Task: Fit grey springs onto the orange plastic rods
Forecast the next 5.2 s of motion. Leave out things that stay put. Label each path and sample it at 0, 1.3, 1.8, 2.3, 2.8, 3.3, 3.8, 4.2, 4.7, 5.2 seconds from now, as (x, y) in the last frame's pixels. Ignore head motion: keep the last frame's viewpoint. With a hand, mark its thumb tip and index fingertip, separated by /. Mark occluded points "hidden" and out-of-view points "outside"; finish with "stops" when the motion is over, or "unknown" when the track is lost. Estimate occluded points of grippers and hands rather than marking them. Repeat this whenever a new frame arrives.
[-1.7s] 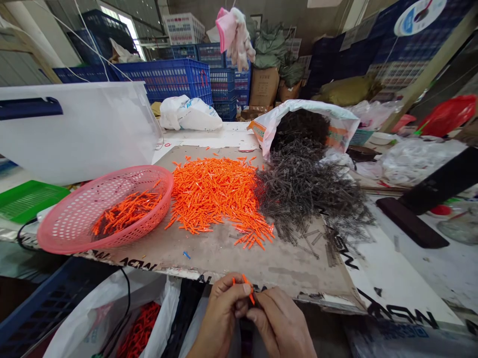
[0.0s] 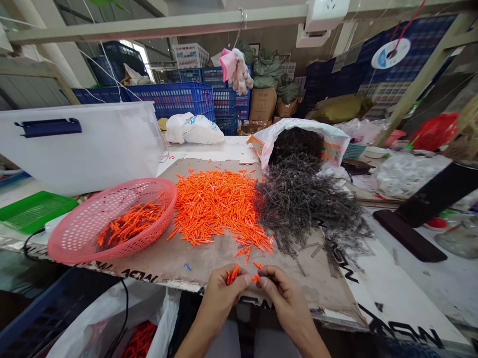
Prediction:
bunch of orange rods with springs: (232, 274) (232, 287) (234, 293) (235, 292) (228, 279) (253, 263) (253, 272) (247, 279) (242, 283) (240, 285)
orange plastic rod: (255, 279) (253, 290) (255, 292) (254, 292) (235, 276) hidden hidden hidden hidden hidden
orange plastic rod: (258, 266) (258, 266) (258, 266) (258, 266) (258, 266) (264, 266) (262, 273) (262, 283) (262, 288) (260, 294)
grey spring: hidden hidden hidden hidden hidden hidden hidden (266, 283) (266, 290) (266, 293)
left hand: (251, 275)/(248, 288) (256, 289)/(252, 292) (257, 291)/(255, 298) (256, 294)/(254, 304) (238, 274)/(238, 276) (262, 267)/(264, 262) (262, 275)/(264, 277) (270, 287)/(267, 280) (264, 287)/(263, 286) (257, 281)/(262, 291)
right hand: (262, 278)/(256, 279) (264, 302)/(259, 306) (267, 305)/(261, 308) (264, 303)/(257, 304) (282, 288)/(276, 288) (302, 272)/(304, 280) (297, 280)/(297, 285) (271, 291)/(264, 294) (268, 295)/(263, 300) (268, 301)/(261, 303)

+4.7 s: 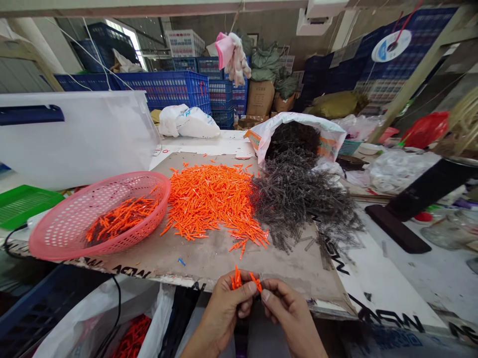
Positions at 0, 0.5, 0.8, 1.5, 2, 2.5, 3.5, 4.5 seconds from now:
left hand: (258, 281)/(257, 280) (251, 276)/(257, 286) (255, 286)/(253, 283) (252, 276)/(250, 279) (254, 280)/(248, 284) (256, 284)/(254, 287) (159, 228)/(161, 228) (266, 278)/(271, 250)
right hand: (262, 290)/(258, 293) (262, 295)/(255, 297) (269, 285)/(261, 284) (264, 281)/(259, 286) (261, 290)/(256, 295) (262, 292)/(256, 296) (263, 285)/(258, 284) (288, 249)/(284, 249)

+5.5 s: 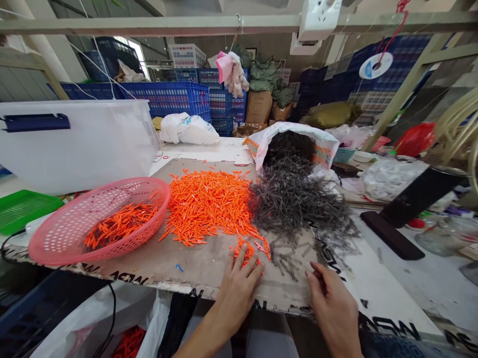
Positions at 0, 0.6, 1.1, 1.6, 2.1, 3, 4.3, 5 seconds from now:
left hand: (256, 281)/(267, 268) (254, 262)/(265, 263) (253, 269)/(250, 273) (260, 288)/(258, 278) (260, 285)/(258, 288) (258, 285)/(257, 291) stops
right hand: (310, 274)/(309, 267) (277, 287)/(275, 283) (267, 289)/(265, 293) (264, 292)/(261, 293) (265, 293)/(262, 297) (262, 296)/(259, 301) (264, 296)/(257, 307) (263, 298)/(258, 302)

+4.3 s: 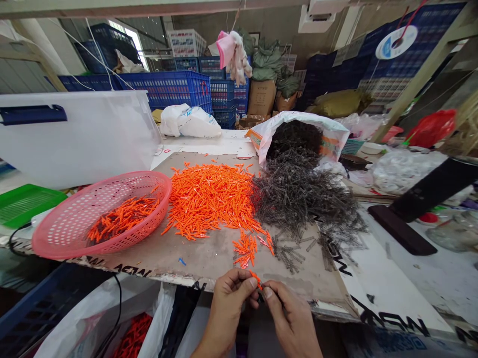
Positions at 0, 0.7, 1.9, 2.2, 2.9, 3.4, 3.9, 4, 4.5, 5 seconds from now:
left hand: (259, 279)/(257, 285) (259, 280)/(258, 286) (259, 282)/(258, 288) (260, 281)/(258, 290) (259, 286)/(260, 296) (260, 288)/(260, 298) (258, 289)/(256, 298) (259, 290)/(258, 302) (257, 290)/(256, 297) (258, 277)/(254, 285)
right hand: (267, 290)/(260, 301) (266, 292)/(261, 296) (263, 285)/(259, 302) (262, 290)/(258, 295) (263, 297)/(258, 295) (264, 299)/(258, 305) (260, 298)/(259, 309) (260, 300)/(260, 310) (261, 299)/(262, 314) (279, 284)/(270, 285)

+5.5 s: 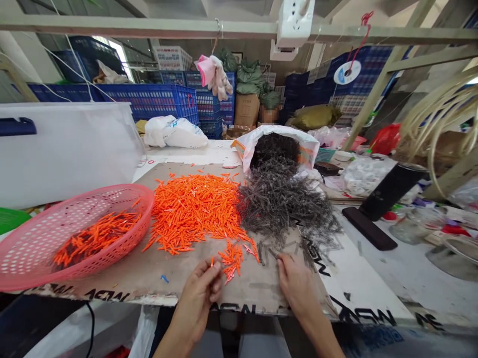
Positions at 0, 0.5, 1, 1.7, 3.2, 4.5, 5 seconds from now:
orange plastic rod: (213, 263) (227, 266) (242, 269) (245, 270) (249, 268) (243, 280) (240, 290)
grey spring: hidden (273, 255) (257, 272) (261, 278) (270, 277) (264, 285) (260, 291)
left hand: (224, 265)/(222, 265) (237, 279)/(241, 285) (257, 272)/(253, 279) (258, 280)/(253, 280) (272, 274)/(268, 272) (255, 287)/(253, 295) (252, 292)/(251, 307)
right hand: (283, 262)/(275, 258) (278, 260)/(274, 256) (255, 278)/(253, 278) (264, 277)/(265, 280) (278, 282)/(280, 286) (272, 287)/(272, 291) (270, 288)/(269, 279)

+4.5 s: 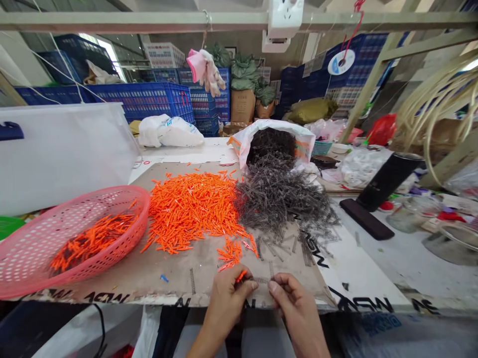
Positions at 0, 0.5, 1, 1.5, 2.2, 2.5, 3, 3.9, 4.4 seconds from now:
orange plastic rod: (241, 276) (238, 286) (231, 285) (223, 286) (248, 309) (238, 308) (226, 303) (231, 284) (230, 277)
grey spring: (262, 280) (257, 287) (255, 291) hidden hidden hidden hidden hidden hidden
left hand: (253, 283)/(251, 291) (250, 288)/(249, 303) (242, 289)/(239, 310) (237, 286)/(239, 305) (252, 308)/(253, 321) (250, 307)/(247, 340) (242, 302)/(249, 309) (228, 282)/(235, 280) (225, 277)/(230, 280)
right hand: (270, 282)/(270, 285) (267, 283)/(267, 274) (271, 292)/(266, 291) (284, 280)/(278, 279) (257, 310)/(255, 318) (268, 322)/(255, 313) (282, 281)/(283, 268) (265, 289)/(263, 284) (260, 291)/(255, 290)

